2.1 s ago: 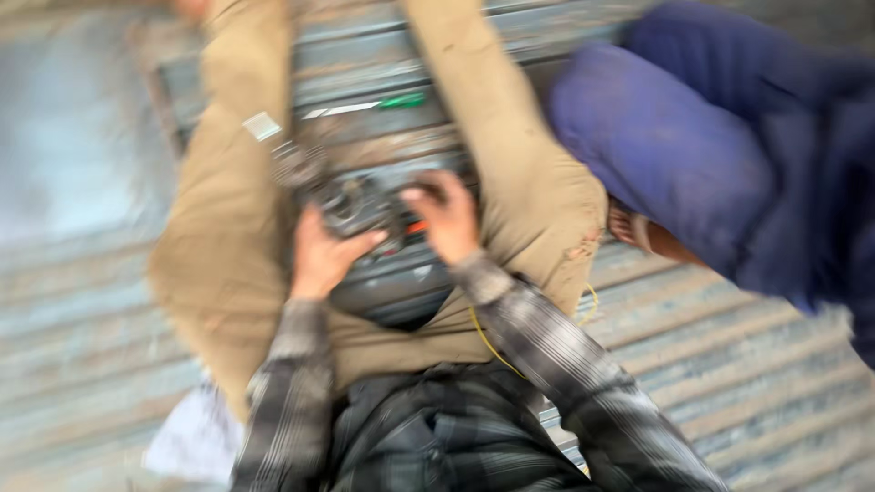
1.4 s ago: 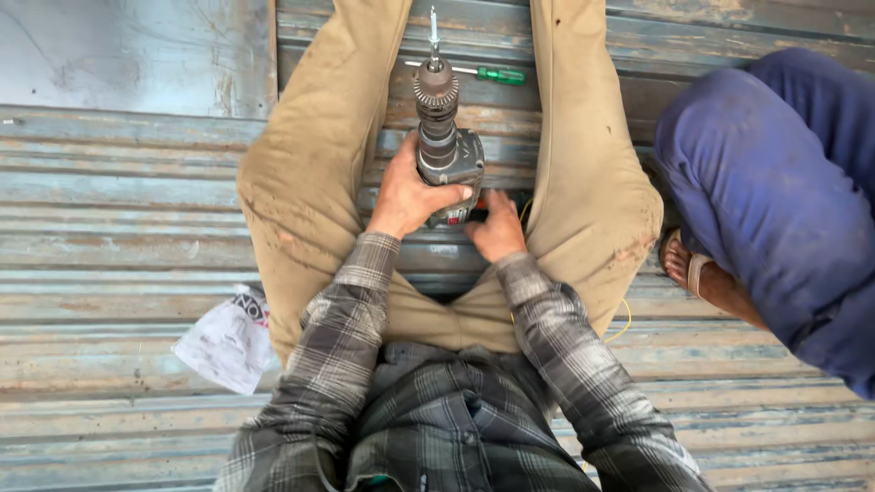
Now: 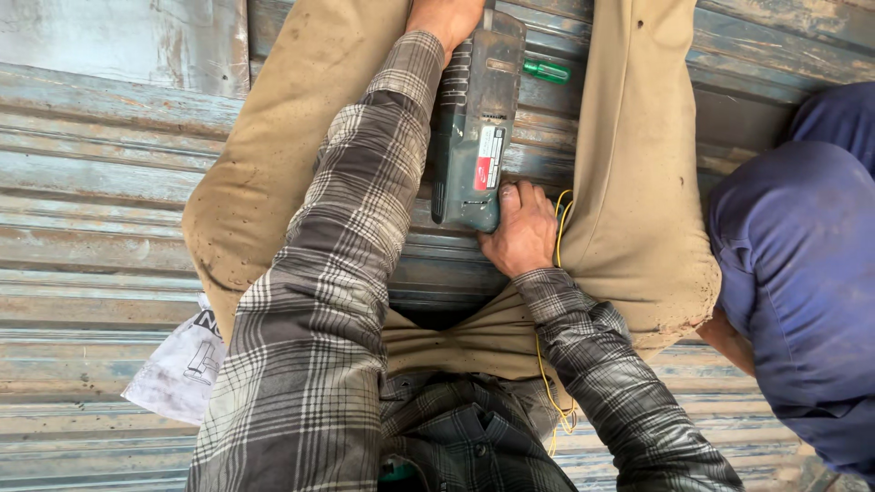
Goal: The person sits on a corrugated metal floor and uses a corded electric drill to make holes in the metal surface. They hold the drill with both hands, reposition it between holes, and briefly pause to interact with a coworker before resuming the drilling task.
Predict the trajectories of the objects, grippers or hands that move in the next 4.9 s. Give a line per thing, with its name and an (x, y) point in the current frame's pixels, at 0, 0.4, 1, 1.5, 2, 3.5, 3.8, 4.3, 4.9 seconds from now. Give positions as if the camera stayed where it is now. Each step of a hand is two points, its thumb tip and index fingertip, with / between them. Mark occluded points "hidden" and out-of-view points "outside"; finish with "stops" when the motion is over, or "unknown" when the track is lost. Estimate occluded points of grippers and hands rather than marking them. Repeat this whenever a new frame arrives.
dark green corded electric drill: (479, 98) (481, 92) (481, 86) (483, 84) (485, 79) (491, 70) (495, 71) stops
right hand: (482, 229)/(502, 187) (482, 220)/(502, 177) (483, 207)/(501, 166) (476, 201)/(500, 170) (478, 199)/(499, 173) (482, 190)/(505, 171) (488, 193)/(509, 166) (497, 192)/(515, 158) (499, 196)/(518, 163)

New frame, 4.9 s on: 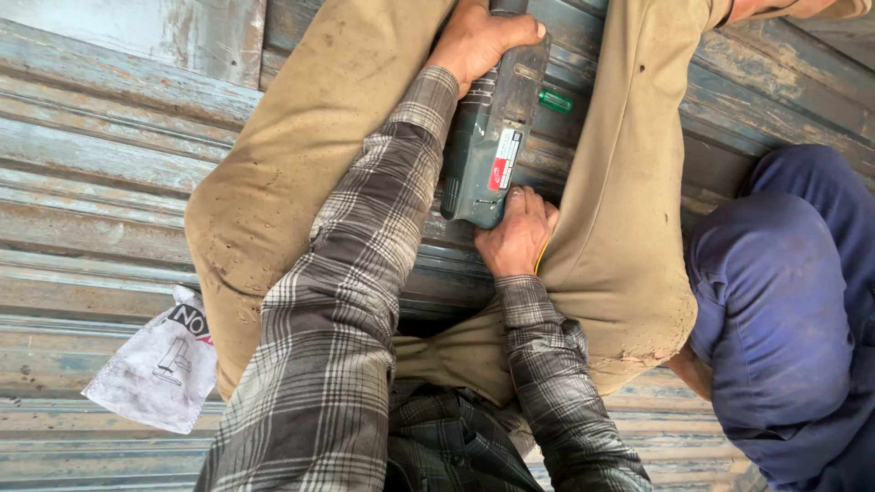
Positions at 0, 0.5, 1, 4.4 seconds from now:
right hand: (486, 221)/(508, 192) (489, 221)/(508, 189) (465, 216)/(496, 184) (491, 234)/(516, 195)

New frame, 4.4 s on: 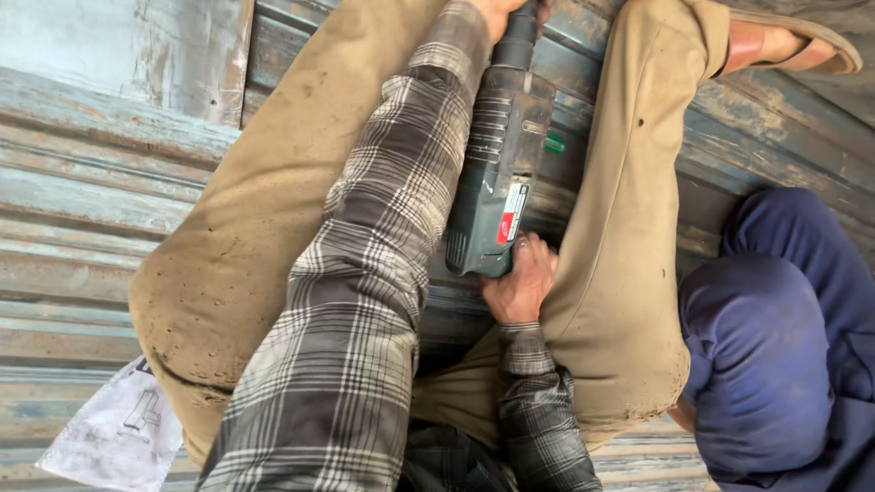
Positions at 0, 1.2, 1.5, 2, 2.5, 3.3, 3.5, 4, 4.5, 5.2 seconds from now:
dark green corded electric drill: (507, 134) (528, 138) (530, 137) (529, 145) (542, 157) (526, 148) (529, 146) (518, 147) (532, 151) (522, 149)
right hand: (484, 271)/(512, 235) outside outside outside (545, 2)/(578, 6) outside outside outside outside outside

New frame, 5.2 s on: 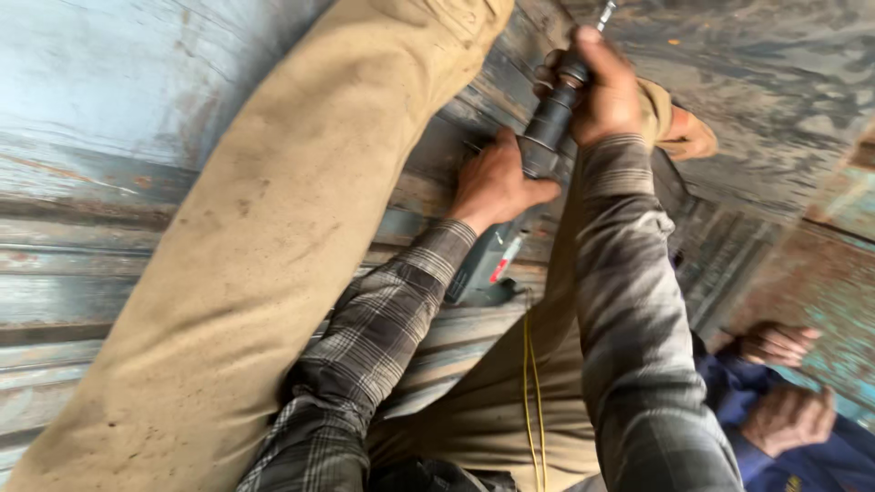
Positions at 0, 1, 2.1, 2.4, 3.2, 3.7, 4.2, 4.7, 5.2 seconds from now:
left hand: (558, 193)/(512, 148) (561, 189)/(515, 151) (542, 190)/(497, 139) (559, 190)/(507, 143) (538, 189)/(496, 141) (541, 188)/(496, 137) (542, 190)/(498, 143) (539, 190)/(493, 143) (543, 192)/(488, 135)
right hand: (569, 47)/(574, 23) (542, 32)/(562, 28) (580, 23)/(566, 26) (543, 19)/(570, 15) (584, 32)/(565, 30) (593, 34)/(563, 28) stops

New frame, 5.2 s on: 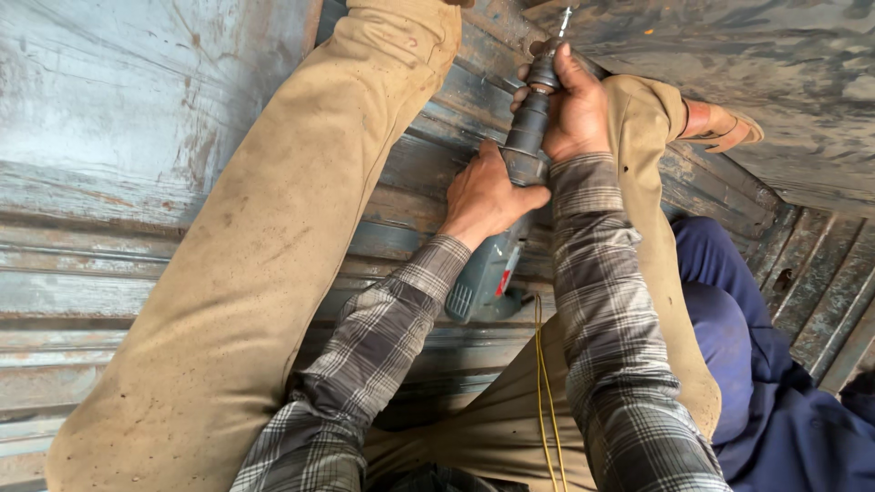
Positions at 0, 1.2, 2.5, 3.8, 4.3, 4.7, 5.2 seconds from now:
dark green corded electric drill: (511, 200) (522, 202) (514, 201) (515, 201) (520, 204) (536, 208) (505, 211)
left hand: (543, 197)/(488, 150) (551, 201)/(504, 161) (544, 200)/(494, 155) (544, 200)/(496, 158) (552, 201)/(500, 156) (561, 200)/(512, 164) (535, 209)/(492, 163)
right hand: (568, 37)/(535, 41) (531, 51)/(520, 40) (522, 53)/(522, 48) (526, 59)/(519, 42) (542, 48)/(550, 44) unknown

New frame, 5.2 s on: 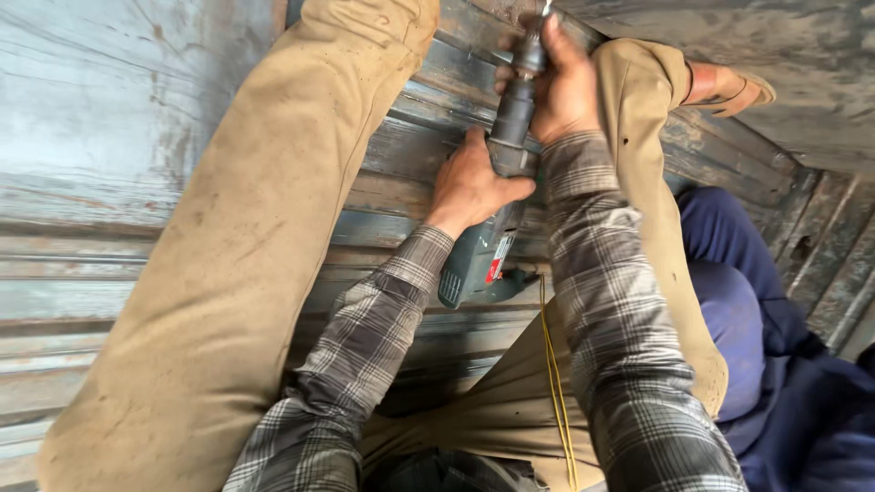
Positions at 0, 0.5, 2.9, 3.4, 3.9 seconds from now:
dark green corded electric drill: (498, 189) (493, 184) (526, 181) (520, 179) (530, 187)
left hand: (528, 186)/(483, 140) (526, 174)/(485, 132) (553, 171)/(514, 143) (550, 168)/(509, 137) (553, 160)/(513, 126)
right hand: (551, 12)/(520, 11) outside/(508, 5) outside/(506, 6) outside (516, 13)/outside

